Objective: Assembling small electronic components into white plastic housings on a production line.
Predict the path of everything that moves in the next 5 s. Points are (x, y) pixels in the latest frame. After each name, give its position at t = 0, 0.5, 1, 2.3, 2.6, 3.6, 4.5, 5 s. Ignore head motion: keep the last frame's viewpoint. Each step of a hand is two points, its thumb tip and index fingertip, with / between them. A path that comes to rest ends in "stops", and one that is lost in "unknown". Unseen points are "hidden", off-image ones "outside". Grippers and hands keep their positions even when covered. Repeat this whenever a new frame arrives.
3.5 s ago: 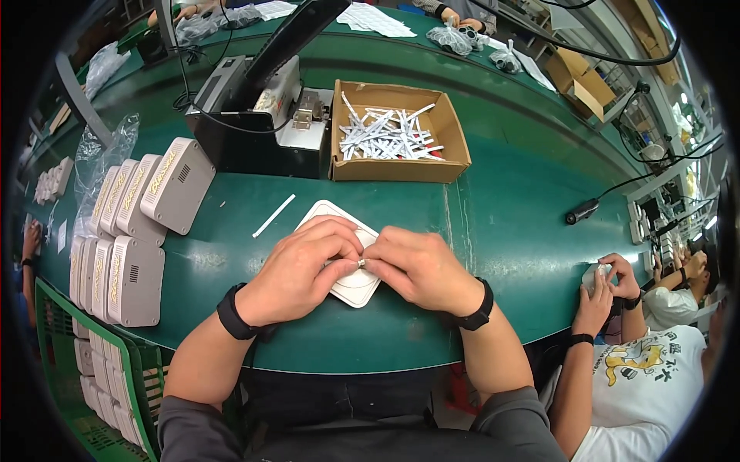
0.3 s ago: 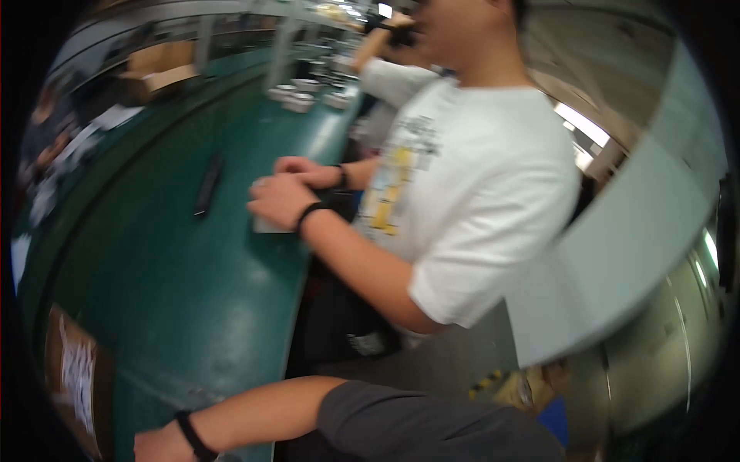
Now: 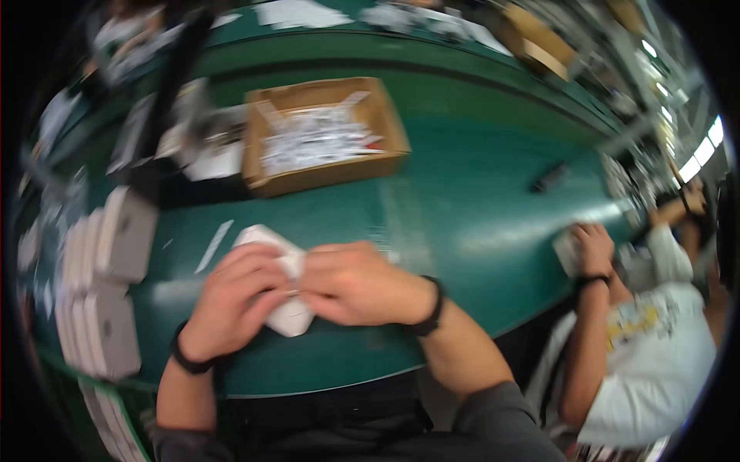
white plastic housing: (276, 280) (291, 278) (273, 281) (564, 246) stops
white plastic housing: (127, 234) (127, 234) (127, 234) (127, 234) (127, 234) (119, 239) (295, 293) (296, 286)
thin white flat cable: (215, 246) (215, 246) (215, 246) (215, 246) (207, 249) (297, 266) (346, 202) (346, 202)
left hand: (283, 295)/(280, 288) (284, 304)/(280, 300) (275, 301)/(270, 296) (285, 334)/(276, 321) (195, 273)/(185, 265) (127, 251)/(100, 231) (293, 330)/(284, 293) (281, 286)/(278, 276)
right hand: (305, 299)/(304, 294) (303, 303)/(302, 300) (296, 304)/(292, 296) (332, 230)/(336, 210) (332, 239)/(336, 227) (308, 275)/(303, 270) (351, 211)/(344, 214) (350, 213)/(342, 212)

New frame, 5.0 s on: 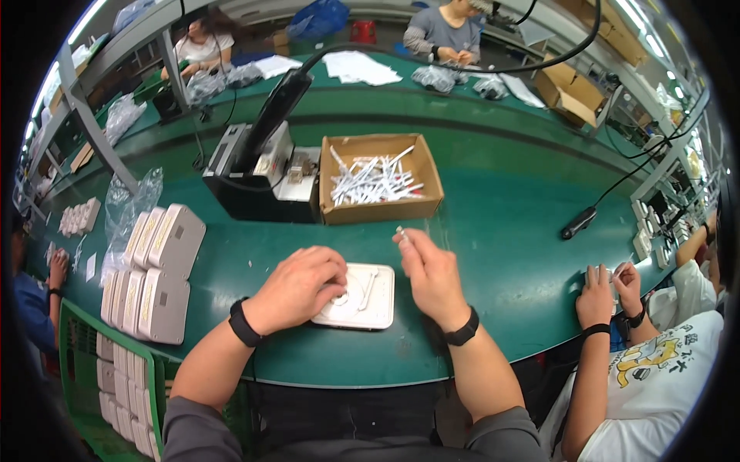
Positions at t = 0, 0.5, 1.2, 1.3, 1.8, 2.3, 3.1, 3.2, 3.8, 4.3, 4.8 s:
white plastic housing: (353, 296) (354, 303) (353, 308) (352, 308) (344, 321) stops
thin white flat cable: (404, 234) (367, 257) (374, 258) (371, 259) (364, 267) (373, 264) (357, 296) (356, 297) (356, 297) (356, 301) (353, 312)
left hand: (341, 291)/(341, 283) (345, 291)/(343, 284) (346, 298)/(345, 290) (350, 300)/(350, 293) (342, 291)/(342, 280) (347, 318)/(350, 310) (349, 302)/(350, 298) (349, 302)/(350, 299) (349, 304)/(349, 302) (349, 307)/(348, 304) (349, 317)/(348, 313)
right hand: (406, 241)/(400, 240) (378, 266)/(376, 261) (384, 264)/(380, 256) (382, 267)/(377, 259) (375, 280)/(369, 271) (381, 270)/(375, 266) (371, 303)/(371, 297) (371, 304)/(369, 299) (370, 304)/(368, 301) (370, 307)/(368, 302) (369, 318)/(366, 311)

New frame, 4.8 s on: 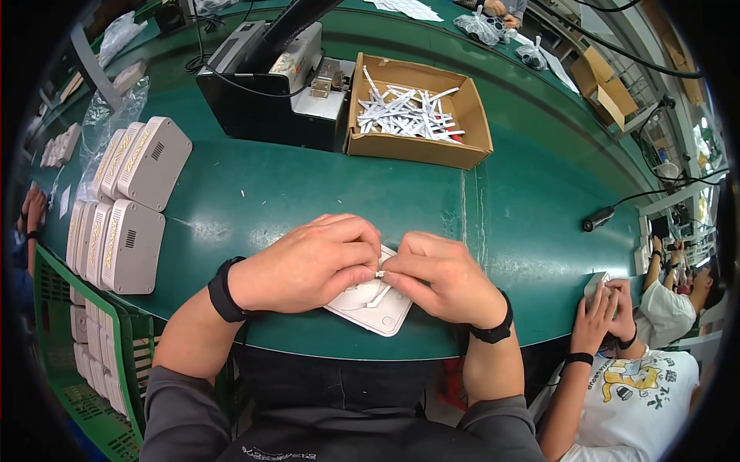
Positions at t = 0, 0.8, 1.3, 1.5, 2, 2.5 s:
white plastic housing: (368, 289) (365, 291) (364, 295) (364, 295) (368, 290) (379, 275)
left hand: (366, 275)/(365, 270) (369, 272)/(369, 267) (370, 277)/(367, 272) (370, 278)/(366, 272) (369, 277)/(370, 268) (353, 209)/(353, 200)
right hand: (390, 280)/(387, 270) (387, 281)/(381, 272) (384, 285)/(380, 275) (382, 284)/(378, 274) (390, 287)/(385, 272) (383, 312)/(422, 247)

